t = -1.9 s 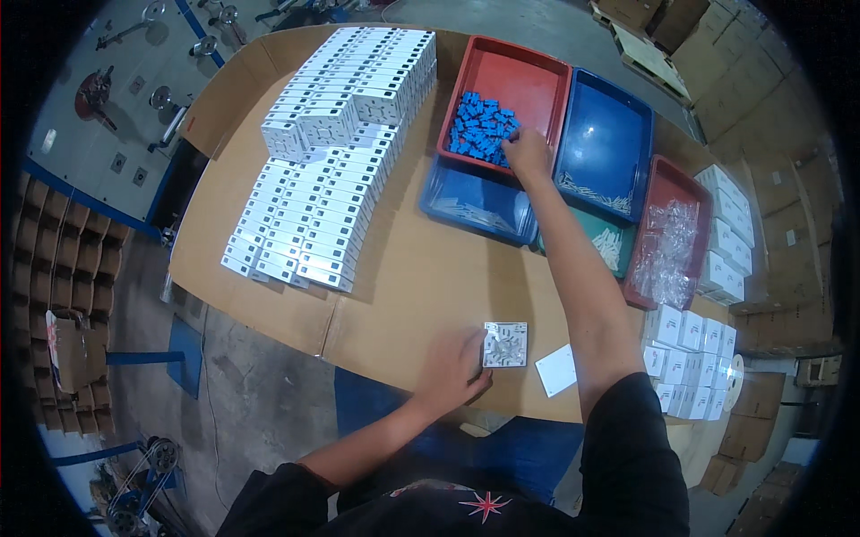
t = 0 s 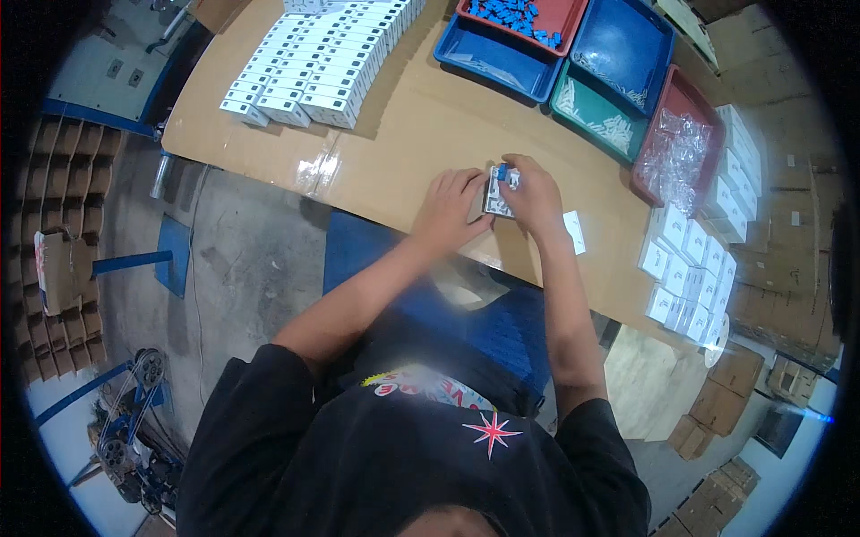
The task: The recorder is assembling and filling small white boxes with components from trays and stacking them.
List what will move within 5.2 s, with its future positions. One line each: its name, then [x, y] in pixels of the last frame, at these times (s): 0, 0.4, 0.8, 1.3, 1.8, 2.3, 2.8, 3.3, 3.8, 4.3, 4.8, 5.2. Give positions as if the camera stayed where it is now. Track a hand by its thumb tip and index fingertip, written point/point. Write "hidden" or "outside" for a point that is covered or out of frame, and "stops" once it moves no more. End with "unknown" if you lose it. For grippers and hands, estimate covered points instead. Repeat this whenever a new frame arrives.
small white box: [501, 193] [501, 193] [501, 193] [501, 193] [501, 193] [511, 196] [498, 210] [490, 204] [485, 212] stops
white square lid with logo: [572, 232] [572, 232] [572, 232] [572, 232] [562, 235] [579, 228] [567, 227] [564, 231] [509, 216] [496, 218] stops
small blue plastic component: [503, 172] [501, 175] [498, 175] [499, 174] [499, 174] [498, 175] [481, 187] [472, 181] [481, 191] hidden hidden hidden
left hand: [489, 217]/[486, 175] [488, 216]/[488, 177] [487, 217]/[487, 178] [486, 216]/[487, 178] [478, 221]/[480, 184] [491, 219]/[490, 163] [484, 225]/[478, 180] [469, 185]/[487, 179] [465, 178]/[495, 182] [466, 183]/[495, 185] [462, 180]/[496, 189] [464, 182]/[498, 191]
right hand: [505, 181]/[505, 159] [502, 185]/[502, 166] [500, 186]/[499, 168] [503, 191]/[504, 166] [566, 222]/[581, 207] [588, 221]/[583, 213] [600, 212]/[562, 184] [590, 224]/[563, 215] [514, 219]/[522, 196] [496, 235]/[515, 200] [485, 247]/[512, 198] [484, 246]/[509, 194]

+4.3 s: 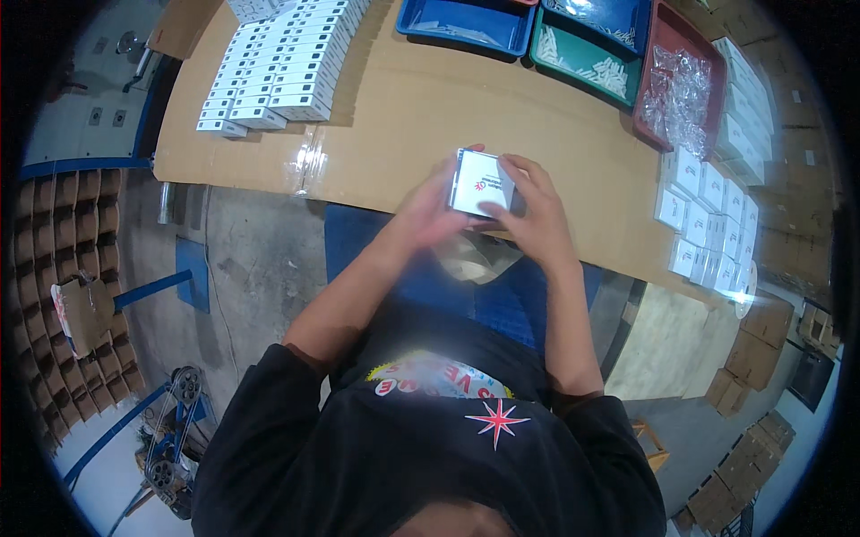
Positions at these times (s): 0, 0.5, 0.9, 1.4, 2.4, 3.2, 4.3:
left hand: [451, 153]/[484, 150] [448, 151]/[487, 154] [450, 152]/[489, 156] [466, 161]/[487, 158] [482, 183]/[491, 166] [481, 188]/[486, 173] [478, 181]/[476, 179]
right hand: [491, 203]/[505, 163] [482, 218]/[501, 162] [480, 217]/[497, 158] [477, 216]/[495, 155] [511, 176]/[503, 171] [508, 182]/[498, 174] [520, 169]/[513, 190]

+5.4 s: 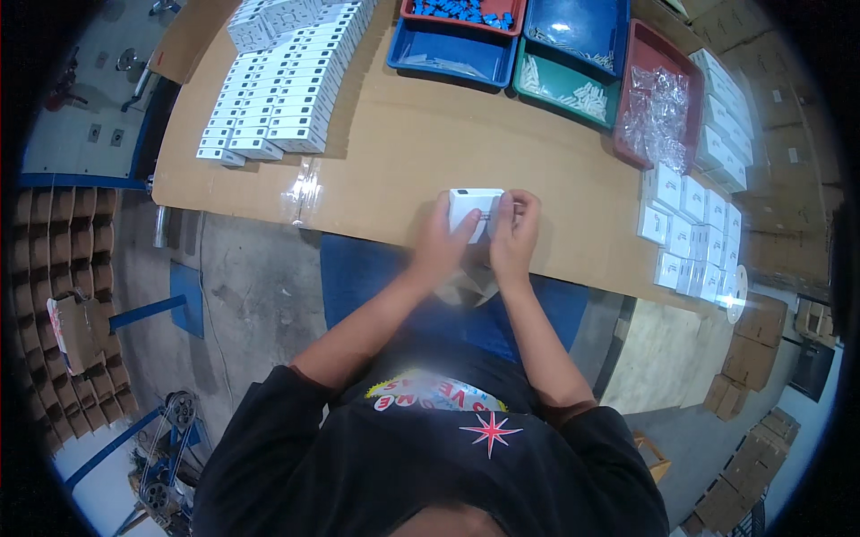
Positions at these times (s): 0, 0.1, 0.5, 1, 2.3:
small white box: [476, 212] [473, 201] [485, 204] [468, 136] [330, 3]
left hand: [478, 212]/[469, 203] [475, 210]/[467, 193] [483, 238]/[479, 187] [374, 257]/[373, 244] [60, 399]/[124, 407]
right hand: [506, 197]/[507, 202] [487, 210]/[503, 205] [461, 219]/[487, 210] [484, 134]/[482, 132] [315, 17]/[325, 5]

